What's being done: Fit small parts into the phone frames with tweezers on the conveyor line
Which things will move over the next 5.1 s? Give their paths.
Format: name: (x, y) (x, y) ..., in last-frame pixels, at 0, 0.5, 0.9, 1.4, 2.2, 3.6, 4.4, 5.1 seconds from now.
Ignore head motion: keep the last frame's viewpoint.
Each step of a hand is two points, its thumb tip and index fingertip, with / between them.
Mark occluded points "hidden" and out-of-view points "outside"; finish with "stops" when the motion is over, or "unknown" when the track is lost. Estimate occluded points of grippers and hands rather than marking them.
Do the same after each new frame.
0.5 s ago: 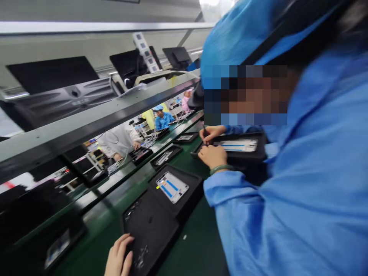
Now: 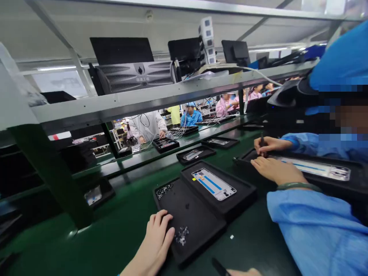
black tweezers: hidden hidden outside (257, 274) (221, 270) hidden hidden hidden
black tray with phone frame: (195, 154) (195, 154) (195, 154) (195, 154) (195, 154) (195, 154) (195, 154) (182, 161)
left hand: (171, 226)/(174, 218) (175, 252)/(179, 229) (172, 250)/(175, 224) (175, 250)/(180, 226) (169, 240)/(176, 226) (143, 262)/(151, 259) (142, 267)/outside outside

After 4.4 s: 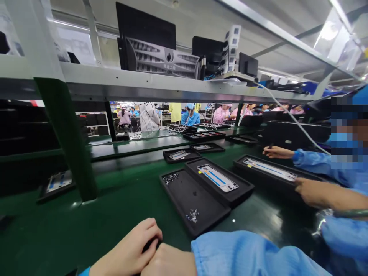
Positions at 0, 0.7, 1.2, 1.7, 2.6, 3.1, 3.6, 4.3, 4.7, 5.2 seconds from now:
black tweezers: hidden hidden (151, 158) hidden hidden hidden (197, 173) (179, 171) (177, 174) (176, 179)
black tray with phone frame: (181, 155) (174, 156) (169, 159) (141, 166) (137, 161) (123, 230) (151, 272) stops
left hand: (156, 240)/(161, 249) (152, 250)/(159, 249) (149, 237)/(157, 237) (128, 217)/(131, 220) (130, 215)/(133, 217) (107, 190)/(110, 190) (126, 206)/(127, 205) (128, 207)/(128, 207) stops

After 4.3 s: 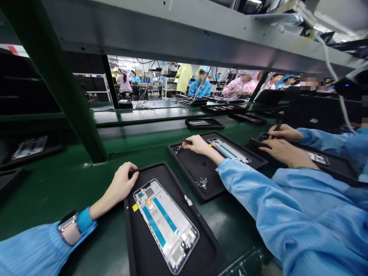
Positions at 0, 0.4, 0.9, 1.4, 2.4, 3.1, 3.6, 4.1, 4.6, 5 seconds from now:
black tweezers: (187, 142) (185, 144) (184, 148) (155, 163) (151, 187) (155, 169) (154, 181) (152, 188) (150, 199) (152, 178)
black tray with phone frame: (167, 225) (167, 222) (167, 223) (167, 225) (167, 228) (170, 232) (167, 234) stops
left hand: (138, 170)/(137, 171) (139, 171)/(136, 172) (140, 171)/(136, 171) (135, 187)/(138, 184) (139, 190)/(139, 195) (134, 184)/(140, 172) (141, 199)/(142, 201) (139, 199)/(142, 201) (141, 201)/(145, 204) (144, 201)/(142, 210)
right hand: (186, 146)/(183, 147) (183, 148)/(180, 148) (183, 150)/(180, 149) (151, 179)/(148, 178) (148, 187)/(142, 189) (151, 180)/(150, 182) (152, 193)/(150, 197) (152, 193)/(151, 196) (154, 198)/(149, 201) (152, 193)/(150, 196)

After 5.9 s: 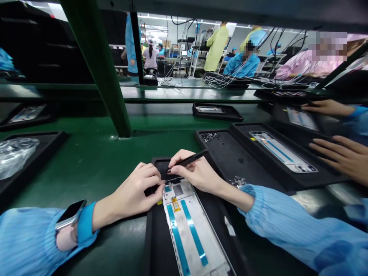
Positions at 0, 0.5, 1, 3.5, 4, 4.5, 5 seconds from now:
black tweezers: (187, 160) (182, 163) (182, 163) (265, 156) (272, 156) (309, 124) (226, 128)
black tray with phone frame: (189, 228) (188, 230) (188, 228) (149, 105) stops
black tray with phone frame: (216, 111) (216, 111) (216, 111) (198, 106) (198, 101) (151, 175) (167, 204)
left hand: (163, 184)/(165, 191) (163, 183)/(163, 190) (163, 183)/(163, 191) (182, 116)/(181, 110) (189, 109)/(188, 107) (154, 198)/(154, 199) outside/(262, 271)
right hand: (171, 166)/(172, 168) (169, 172)/(172, 173) (169, 172)/(172, 175) (240, 166)/(238, 164) (244, 163)/(245, 166) (294, 121)/(278, 131) (222, 133)/(221, 133)

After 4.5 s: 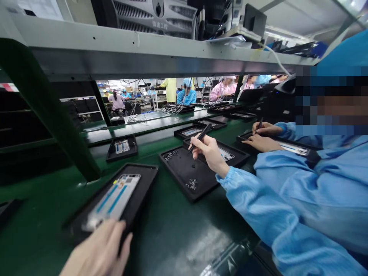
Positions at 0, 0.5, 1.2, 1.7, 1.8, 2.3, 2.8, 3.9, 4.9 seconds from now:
black tweezers: (200, 137) (180, 147) (174, 151) (174, 151) (174, 151) (164, 155) (180, 160) (138, 195) (143, 191)
black tray with phone frame: (114, 201) (131, 222) (164, 224) (167, 227) (166, 227) (166, 229) (166, 229) (163, 228) (162, 234)
left hand: (124, 226)/(125, 227) (180, 259)/(199, 239) (133, 184)/(138, 178) (138, 186)/(142, 179) (139, 186)/(143, 179) (137, 189)/(142, 182) (139, 193)/(143, 191) (130, 208)/(138, 210) (132, 199)/(134, 203)
right hand: (191, 138)/(193, 144) (179, 151)/(178, 152) (171, 153)/(170, 154) (172, 154)/(172, 155) (172, 153)/(172, 154) (163, 159)/(163, 162) (180, 165)/(179, 165) (131, 205)/(131, 207) (134, 195)/(135, 198)

